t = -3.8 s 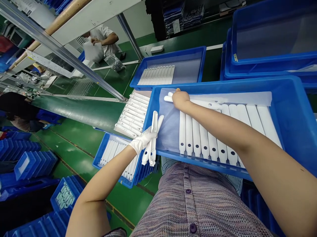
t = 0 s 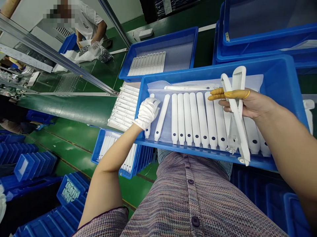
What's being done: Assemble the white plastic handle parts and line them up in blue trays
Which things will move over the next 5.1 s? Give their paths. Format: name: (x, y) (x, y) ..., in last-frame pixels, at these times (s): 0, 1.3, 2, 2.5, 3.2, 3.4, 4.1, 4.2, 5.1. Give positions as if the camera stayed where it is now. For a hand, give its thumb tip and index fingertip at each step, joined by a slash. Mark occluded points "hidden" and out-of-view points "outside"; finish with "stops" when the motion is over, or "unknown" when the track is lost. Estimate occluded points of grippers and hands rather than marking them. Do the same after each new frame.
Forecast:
white plastic handle part: (236, 117) (188, 103) (176, 100) (178, 97) (178, 100) (179, 100) (181, 94) (182, 97) (175, 100)
white plastic handle part: (236, 109) (197, 103) (202, 95) (198, 97) (197, 99) (196, 98) (198, 93) stops
left hand: (159, 109)/(160, 103) (201, 113)/(201, 109) (171, 89)/(194, 102) (178, 94)/(189, 93) (175, 92)/(189, 93) (175, 93)/(190, 93) (177, 93)/(190, 94) (179, 94)/(187, 93) (181, 105)/(193, 92)
right hand: (218, 96)/(212, 94) (190, 90)/(194, 86) (203, 95)/(199, 94) (198, 99)/(196, 96) (196, 98)/(196, 95) (197, 98)/(196, 95) (198, 99)/(197, 94) (197, 102)/(197, 93) (192, 109)/(193, 96)

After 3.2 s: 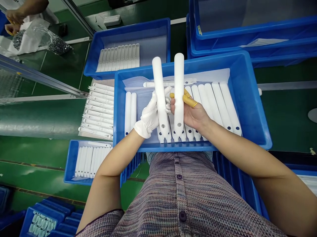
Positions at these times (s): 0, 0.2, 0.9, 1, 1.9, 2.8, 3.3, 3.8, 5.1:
white plastic handle part: (160, 97) (161, 97) (162, 90) (163, 93) (156, 97) (118, 84) (124, 86) (135, 95) (138, 118)
white plastic handle part: (179, 95) (178, 94) (180, 87) (179, 89) (178, 88) (166, 98) (165, 102) (171, 104) (142, 119)
left hand: (156, 89)/(170, 88) (156, 90)/(172, 89) (159, 90)/(172, 90) (161, 91)/(168, 89) (164, 103)/(174, 87) (141, 83)/(140, 76) (142, 86)/(143, 89) (138, 84)/(140, 81) (145, 109)/(149, 100)
right hand: (178, 94)/(178, 90) (179, 94)/(178, 90) (181, 95)/(179, 89) (180, 98)/(179, 88) (176, 106)/(175, 91) (172, 105)/(166, 98) (170, 109)/(165, 104) (169, 109)/(168, 98) (143, 120)/(140, 107)

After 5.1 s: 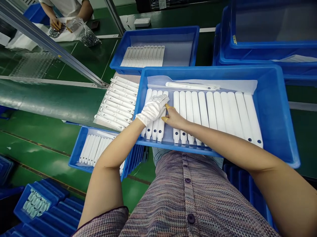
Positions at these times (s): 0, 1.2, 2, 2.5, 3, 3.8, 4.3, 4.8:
white plastic handle part: (176, 117) (170, 94) (171, 100) (178, 86) (173, 82) (183, 96) (185, 96) (180, 92)
white plastic handle part: (183, 117) (184, 91) (188, 94) (197, 81) (199, 85) (205, 99) (206, 93) (198, 87)
left hand: (165, 107)/(169, 100) (182, 80)/(187, 79) (174, 48)/(172, 59) (209, 98)/(209, 98) (191, 88)/(191, 85) (188, 90)/(193, 90) (183, 93)/(191, 91) (189, 95)/(188, 106)
right hand: (161, 117)/(159, 105) (184, 115)/(176, 103) (197, 132)/(183, 119) (191, 126)/(186, 120) (197, 106)/(199, 86) (204, 99)/(199, 94) (205, 101)/(203, 90) (194, 113)/(197, 96)

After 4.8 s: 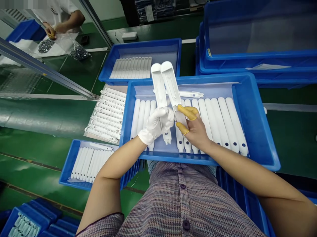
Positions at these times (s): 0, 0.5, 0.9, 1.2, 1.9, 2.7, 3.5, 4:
white plastic handle part: (161, 103) (161, 106) (124, 83) (121, 80) (160, 110) (163, 123) (157, 128) (157, 127)
white plastic handle part: (176, 100) (176, 103) (167, 113) (159, 111) (183, 112) (189, 116) (163, 129) (164, 128)
left hand: (168, 108)/(169, 118) (166, 109)/(169, 119) (153, 85)/(150, 81) (147, 89)/(147, 91) (152, 90)/(167, 91) (167, 116)/(163, 102) (162, 114)/(167, 105) (168, 126)/(170, 110)
right hand: (177, 123)/(177, 108) (176, 123)/(178, 106) (178, 124)/(172, 111) (177, 124)/(168, 115) (180, 112)/(179, 100) (181, 112)/(181, 101) (166, 130)/(160, 120) (174, 100)/(174, 100)

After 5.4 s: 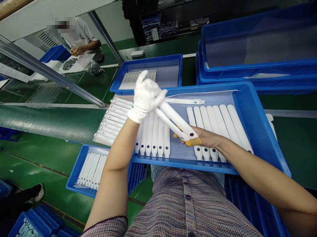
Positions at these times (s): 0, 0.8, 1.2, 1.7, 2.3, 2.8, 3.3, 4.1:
white plastic handle part: (167, 121) (162, 109) (166, 114) (173, 115) (172, 117) (171, 112) (171, 117) (151, 99)
white plastic handle part: (174, 117) (172, 105) (189, 114) (189, 116) (189, 119) (188, 112) (190, 116) (177, 120)
left hand: (168, 91)/(165, 93) (178, 108)/(183, 105) (164, 103)/(176, 104) (174, 110)/(179, 106) (175, 110)/(179, 106) (177, 120)/(185, 107) (168, 107)/(183, 107) (164, 104)/(163, 109)
right hand: (186, 146)/(177, 136) (177, 126)/(183, 112) (189, 112)/(180, 112) (185, 119)/(186, 113) (189, 120)/(187, 106) (184, 128)/(183, 112) (187, 122)/(186, 108) (183, 133)/(172, 125)

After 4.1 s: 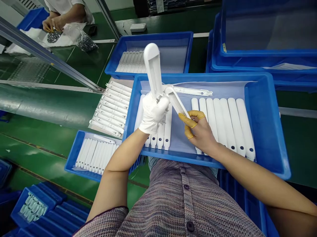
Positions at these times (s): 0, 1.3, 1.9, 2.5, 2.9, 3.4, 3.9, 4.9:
white plastic handle part: (157, 86) hidden (169, 108) (174, 115) (174, 114) (171, 120) (171, 122) (185, 128)
white plastic handle part: (182, 112) (187, 123) (176, 126) stops
right hand: (187, 127)/(177, 118) (182, 120)/(185, 102) (175, 115)/(170, 119) (180, 126)/(178, 130) (180, 125)/(178, 128) (178, 130)/(174, 133) (179, 131)/(168, 131) (191, 129)/(175, 132)

